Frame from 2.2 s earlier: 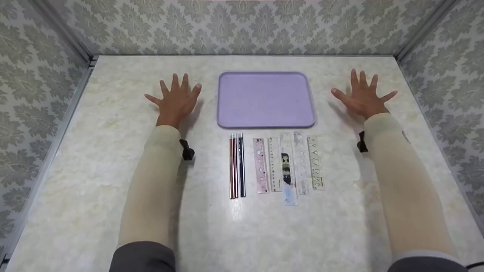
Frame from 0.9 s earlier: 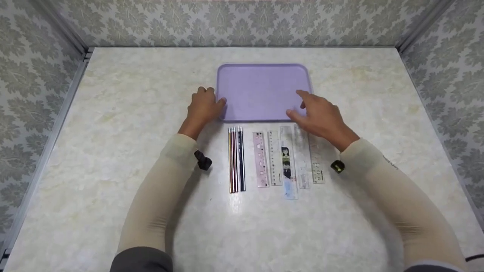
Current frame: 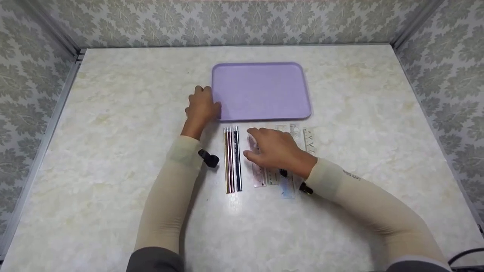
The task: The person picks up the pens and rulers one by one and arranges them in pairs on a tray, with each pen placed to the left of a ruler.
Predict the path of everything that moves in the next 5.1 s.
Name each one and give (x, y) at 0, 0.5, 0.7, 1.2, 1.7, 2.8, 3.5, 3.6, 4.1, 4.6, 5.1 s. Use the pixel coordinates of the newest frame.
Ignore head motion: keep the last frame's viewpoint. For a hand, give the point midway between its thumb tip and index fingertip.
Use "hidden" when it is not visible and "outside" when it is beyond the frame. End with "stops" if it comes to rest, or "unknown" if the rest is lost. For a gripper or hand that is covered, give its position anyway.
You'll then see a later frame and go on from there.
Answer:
dark blue striped pencil: (240, 159) (240, 159) (240, 159) (240, 158) (241, 158) (243, 154) (247, 148) (247, 149) (249, 144) (249, 136) (247, 127)
right hand: (243, 139) (238, 151) (237, 153) (236, 153) (239, 158) (238, 153) (245, 145) (245, 146) (246, 146) (245, 137) (243, 128)

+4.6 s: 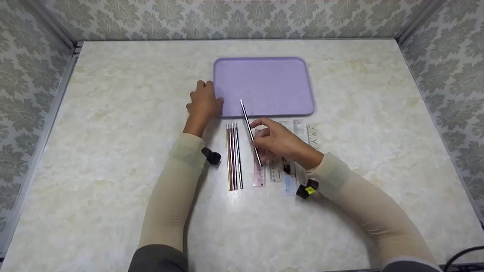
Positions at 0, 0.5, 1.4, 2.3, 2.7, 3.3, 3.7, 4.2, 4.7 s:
dark blue striped pencil: (251, 133) (249, 123) (241, 101) (235, 90) (232, 88) (230, 88) (229, 88) stops
right hand: (248, 134) (246, 124) (237, 104) (230, 92) (228, 91) (225, 89) stops

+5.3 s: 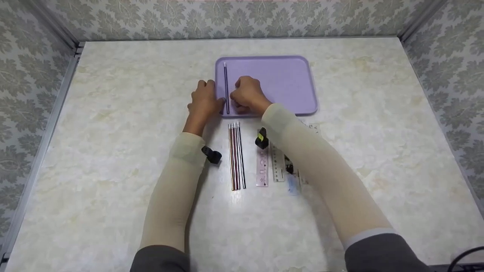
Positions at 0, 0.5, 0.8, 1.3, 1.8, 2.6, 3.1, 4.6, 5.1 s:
pink ruler: (262, 158) (262, 158) (262, 158) (262, 158) (262, 158) (262, 158) (262, 157) (258, 153) (258, 147)
right hand: (232, 91) (243, 90) (246, 94) (244, 102) (248, 120) (252, 140) (253, 143) (249, 139) (250, 136)

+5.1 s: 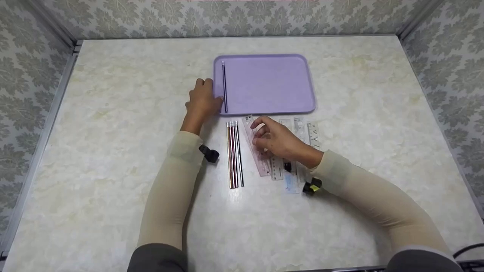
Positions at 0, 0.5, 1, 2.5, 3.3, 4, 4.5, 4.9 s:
pink ruler: (256, 146) (256, 138) (253, 126) (241, 86) (239, 84) (233, 83) (232, 85) (233, 87)
right hand: (248, 134) (248, 123) (246, 112) (238, 79) (237, 78) (235, 80) stops

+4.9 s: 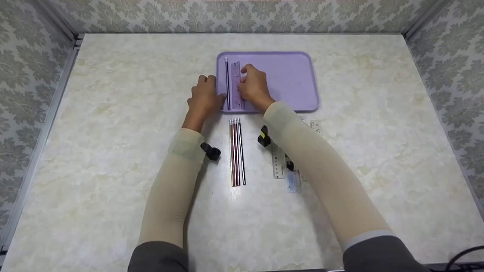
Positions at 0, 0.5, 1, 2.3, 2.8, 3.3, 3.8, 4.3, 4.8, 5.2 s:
black and silver striped pencil: (243, 151) (243, 151) (243, 151) (243, 151) (243, 151) (243, 152) (244, 153) (245, 155) (254, 152) (255, 150)
right hand: (237, 78) (240, 77) (238, 87) (230, 130) (229, 131) (229, 131) (230, 130) (240, 138) (247, 141) (248, 140)

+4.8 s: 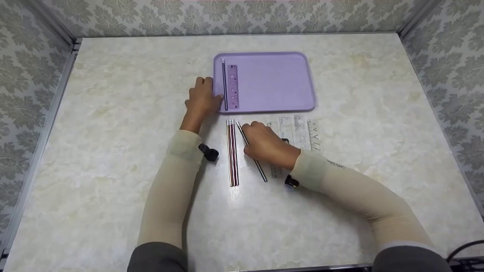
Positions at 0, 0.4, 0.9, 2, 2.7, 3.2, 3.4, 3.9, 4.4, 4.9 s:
black and silver striped pencil: (252, 152) (254, 149) (253, 148) (249, 132) (251, 113) (250, 103) (249, 98) (247, 90) (246, 83) (247, 78)
right hand: (245, 141) (245, 140) (243, 134) (242, 119) (245, 99) (246, 90) (245, 87) (243, 77) (242, 71) (243, 68)

